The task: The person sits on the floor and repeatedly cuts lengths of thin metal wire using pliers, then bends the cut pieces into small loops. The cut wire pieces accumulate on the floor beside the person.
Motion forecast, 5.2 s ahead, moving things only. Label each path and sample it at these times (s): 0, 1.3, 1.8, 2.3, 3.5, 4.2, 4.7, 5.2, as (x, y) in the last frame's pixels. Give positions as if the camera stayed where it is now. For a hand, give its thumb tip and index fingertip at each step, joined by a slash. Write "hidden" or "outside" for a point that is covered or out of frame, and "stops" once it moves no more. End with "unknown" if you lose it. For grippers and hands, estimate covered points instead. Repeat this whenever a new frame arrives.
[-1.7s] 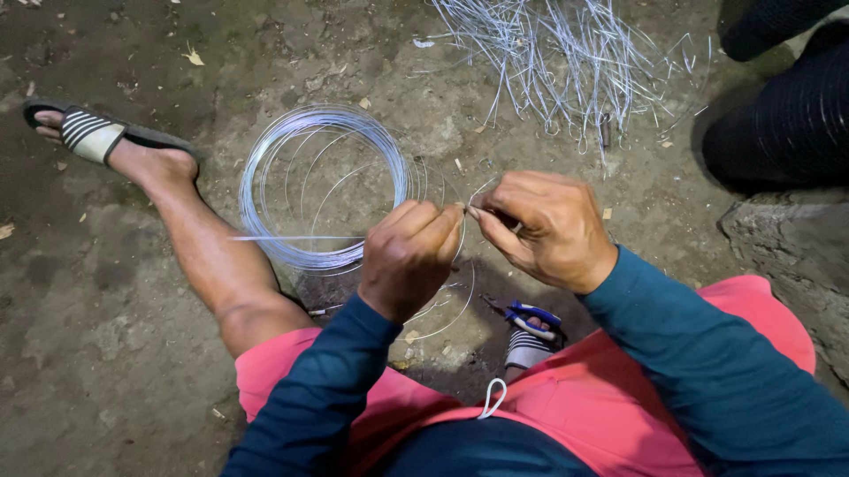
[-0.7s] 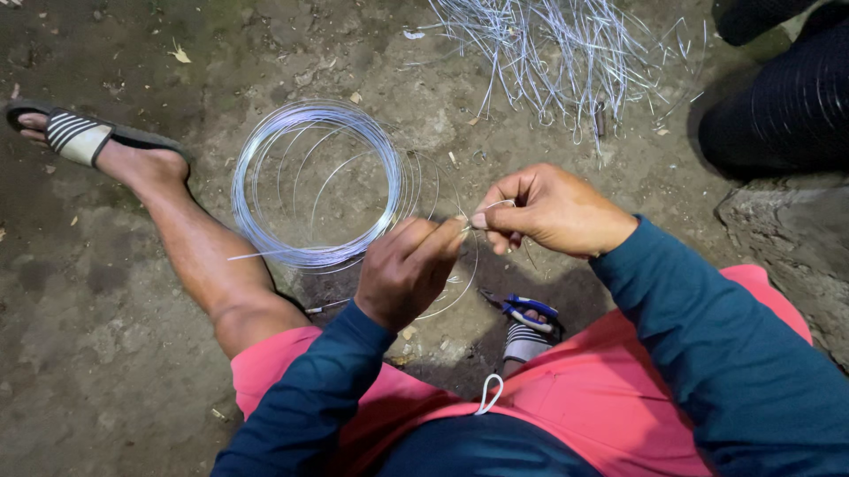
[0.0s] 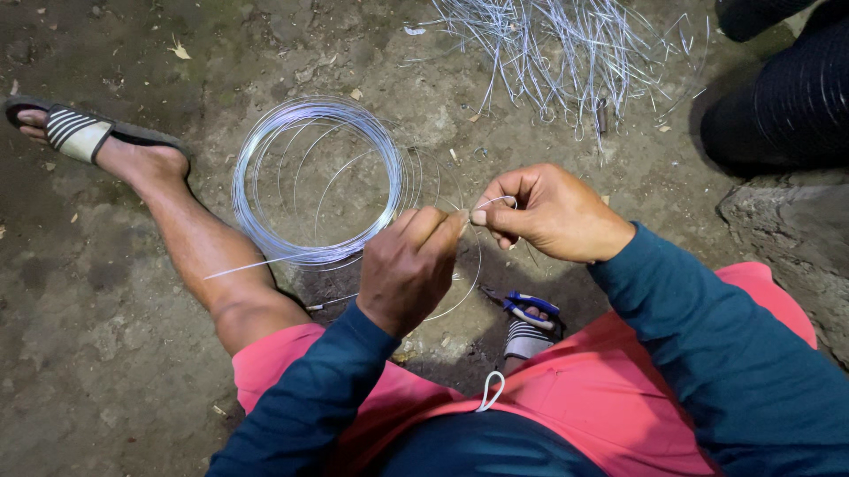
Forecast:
long looped wire piece: (468, 219) (475, 228) (478, 222) (478, 227) (486, 231) (482, 224) (479, 220) (466, 196)
left hand: (454, 239)/(464, 216) (465, 250)/(468, 233) (472, 230)/(468, 241) (470, 228)/(473, 249) (482, 241)/(481, 250) (470, 247)/(478, 229) (472, 223)/(474, 237) (439, 213)/(448, 211)
right hand: (478, 215)/(479, 224) (481, 221)/(487, 231) (484, 222)/(486, 231) (489, 226)/(488, 236) (493, 229)/(497, 232) (488, 221)/(492, 228) (487, 225)/(492, 229) (498, 190)/(504, 201)

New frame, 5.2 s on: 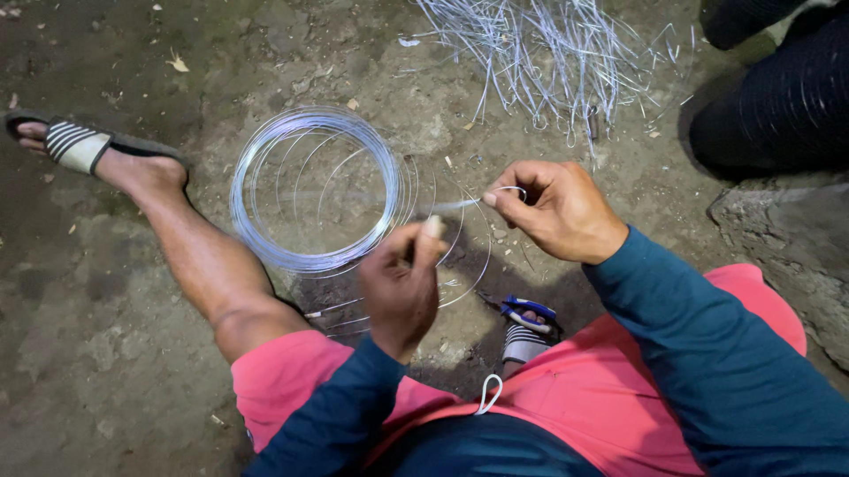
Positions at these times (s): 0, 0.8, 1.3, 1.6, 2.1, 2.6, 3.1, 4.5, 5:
blue-handled pliers: (521, 311) (521, 311) (521, 311) (520, 308) (509, 294) (421, 254) (382, 267) (368, 246) (361, 251)
long looped wire piece: (462, 204) (398, 222) (337, 223) (318, 248) (363, 256) (369, 270) (378, 251) (478, 125) (448, 159)
left hand: (435, 221)/(444, 219) (326, 125)/(336, 120) (321, 161)/(335, 163) (323, 183)/(337, 184) (370, 223)/(386, 223) (381, 237)/(398, 237) (384, 244)/(401, 242) (317, 192)/(324, 176) (372, 305)/(378, 292)
right hand: (493, 199)/(499, 209) (452, 296)/(458, 309) (495, 255)/(494, 267) (539, 319)/(542, 302) (524, 306)/(532, 300) (446, 261)/(453, 259) (425, 263)/(431, 256) (420, 213)/(424, 207) (424, 197)/(426, 189)

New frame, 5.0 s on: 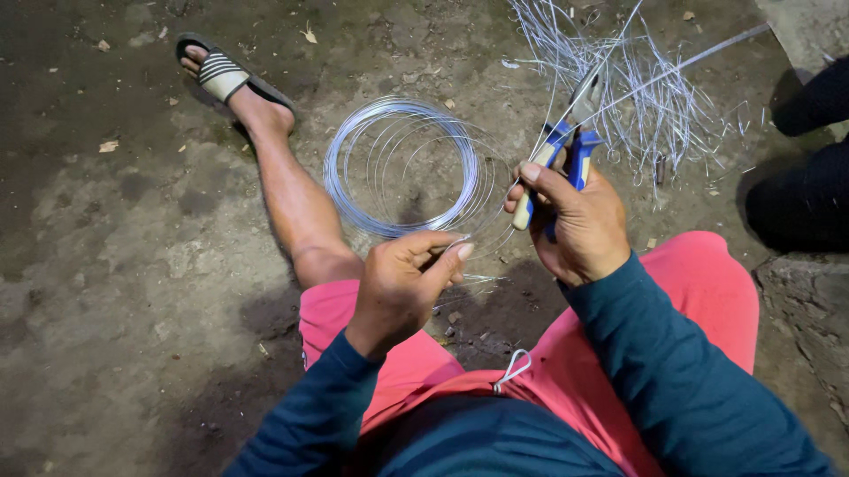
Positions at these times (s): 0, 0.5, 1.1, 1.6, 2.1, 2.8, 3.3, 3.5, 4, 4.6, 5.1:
blue-handled pliers: (566, 138) (508, 211) (488, 253) (498, 256) (497, 252) (506, 253) (510, 250) (508, 248) (501, 249) (506, 251) (508, 253)
long looped wire piece: (564, 139) (488, 126) (496, 144) (480, 185) (499, 144) (515, 151) (500, 144) (497, 143) (512, 150) (520, 153) (519, 149)
left hand: (463, 252)/(466, 245) (421, 233)/(444, 237) (436, 229)/(453, 238) (442, 225)/(462, 239) (445, 225)/(465, 237) (443, 223)/(465, 237) (461, 219)/(456, 215) (467, 231)/(452, 211) (460, 232)/(451, 208) (458, 216)/(457, 215) (448, 217)/(463, 227)
right hand: (532, 169)/(532, 165) (500, 229)/(493, 242) (486, 278)/(488, 268) (493, 277)/(507, 275) (492, 278)/(488, 270) (496, 278)/(499, 265) (500, 269)/(509, 260) (498, 269)/(507, 257) (494, 274)/(484, 255) (497, 271)/(503, 258) (499, 273)/(508, 267)

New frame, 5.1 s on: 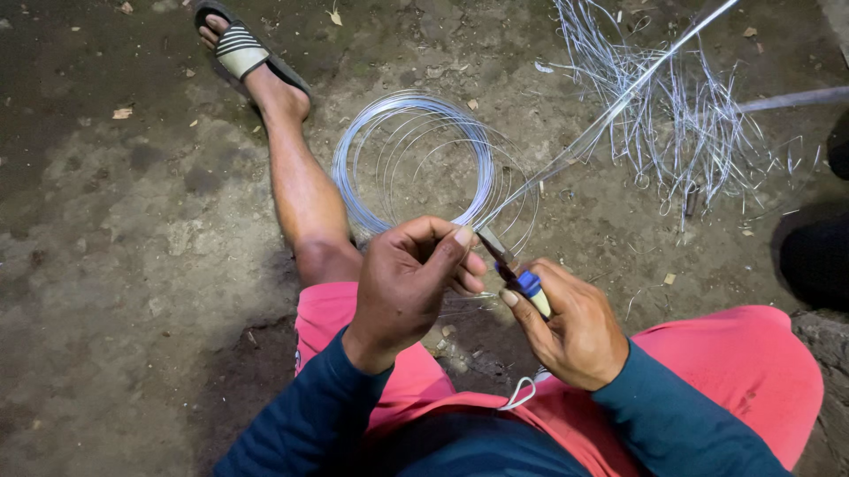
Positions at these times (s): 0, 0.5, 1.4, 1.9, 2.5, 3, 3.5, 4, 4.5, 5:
blue-handled pliers: (520, 278) (519, 277) (517, 279) (524, 280) (526, 280) (520, 273) (521, 277) (524, 280) (526, 279) (558, 243)
long looped wire piece: (547, 172) (545, 173) (545, 182) (542, 174) (537, 165) (533, 162) (528, 162) (530, 163) (524, 155) (531, 162)
left hand: (461, 235)/(476, 246) (468, 236)/(476, 243) (462, 238)/(478, 250) (462, 238)/(476, 248) (467, 238)/(484, 250) (469, 251)/(469, 227) (471, 253)/(469, 230) (478, 243)/(474, 237) (480, 242)/(481, 245) (497, 250)/(511, 242)
right hand: (508, 297)/(518, 292) (508, 297)/(513, 276) (507, 297)/(510, 274) (511, 299)/(516, 282) (514, 297)/(520, 280) (512, 293)/(521, 287) (511, 300)/(516, 282) (511, 302)/(522, 302) (516, 300)/(530, 300) (519, 277)/(545, 286)

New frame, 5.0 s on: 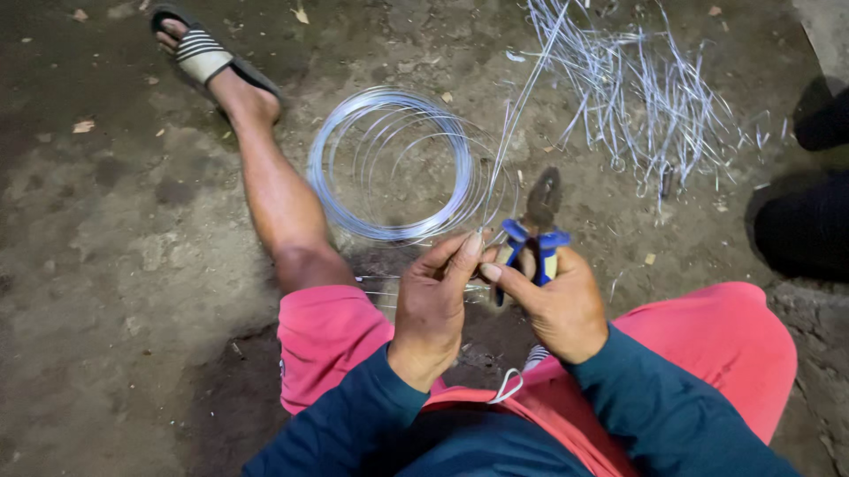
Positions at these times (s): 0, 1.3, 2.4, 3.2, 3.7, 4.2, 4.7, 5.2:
blue-handled pliers: (533, 236) (522, 252) (555, 218) (582, 205) (549, 247) (517, 255) (531, 275) (542, 268)
long looped wire piece: (501, 156) (443, 232) (473, 239) (515, 235) (477, 220) (475, 224) (485, 248) (483, 203)
left hand: (473, 247)/(487, 238) (433, 226)/(455, 224) (442, 221)/(451, 234) (505, 255)/(512, 254) (467, 232)/(472, 228) (470, 234)/(472, 232) (476, 255)/(475, 263) (479, 219)/(479, 212)
right hand: (498, 273)/(523, 279) (491, 294)/(491, 285) (514, 251)/(511, 236) (530, 232)/(561, 247) (533, 259)/(539, 256) (511, 275)/(524, 270) (519, 310)/(520, 299) (551, 286)/(560, 288)

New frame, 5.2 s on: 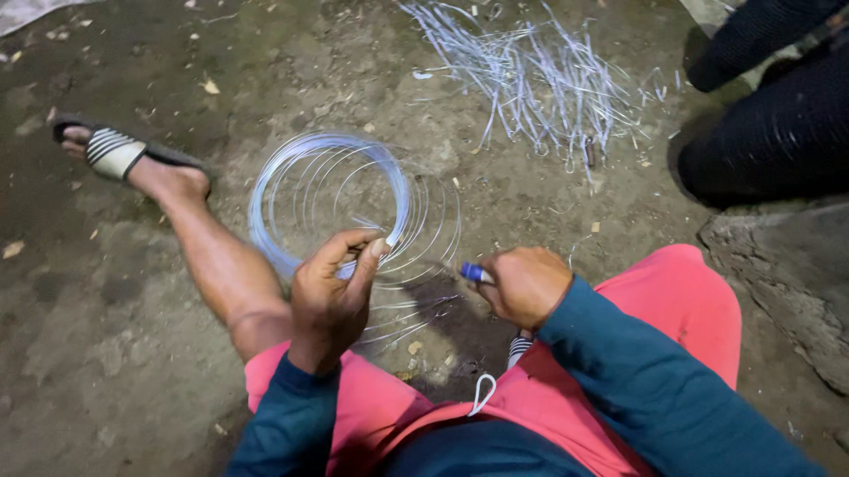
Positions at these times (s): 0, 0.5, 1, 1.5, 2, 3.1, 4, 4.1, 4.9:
blue-handled pliers: (468, 272) (449, 356) (467, 383) (510, 309) (511, 324) hidden (512, 341) stops
thin cut wire piece: hidden hidden hidden (430, 315) (445, 318) (344, 263) (313, 251) (316, 248) (383, 226)
thin cut wire piece: hidden hidden hidden hidden hidden (359, 217) (363, 153) (364, 127) (421, 232)
left hand: (378, 248)/(378, 241) (530, 117)/(548, 90) (404, 229)/(403, 216) (421, 323)/(418, 315) (431, 329)/(430, 330) (329, 256)/(336, 261) (313, 252)/(323, 247) (314, 252)/(324, 246) (382, 240)/(380, 228)
right hand: (480, 286)/(490, 285) (482, 366)/(476, 358) (491, 383)/(501, 375) (519, 328)/(535, 319) (522, 341)/(531, 327) (371, 233)/(367, 224) (383, 141)/(375, 138) (388, 122)/(385, 117) (428, 238)/(444, 233)

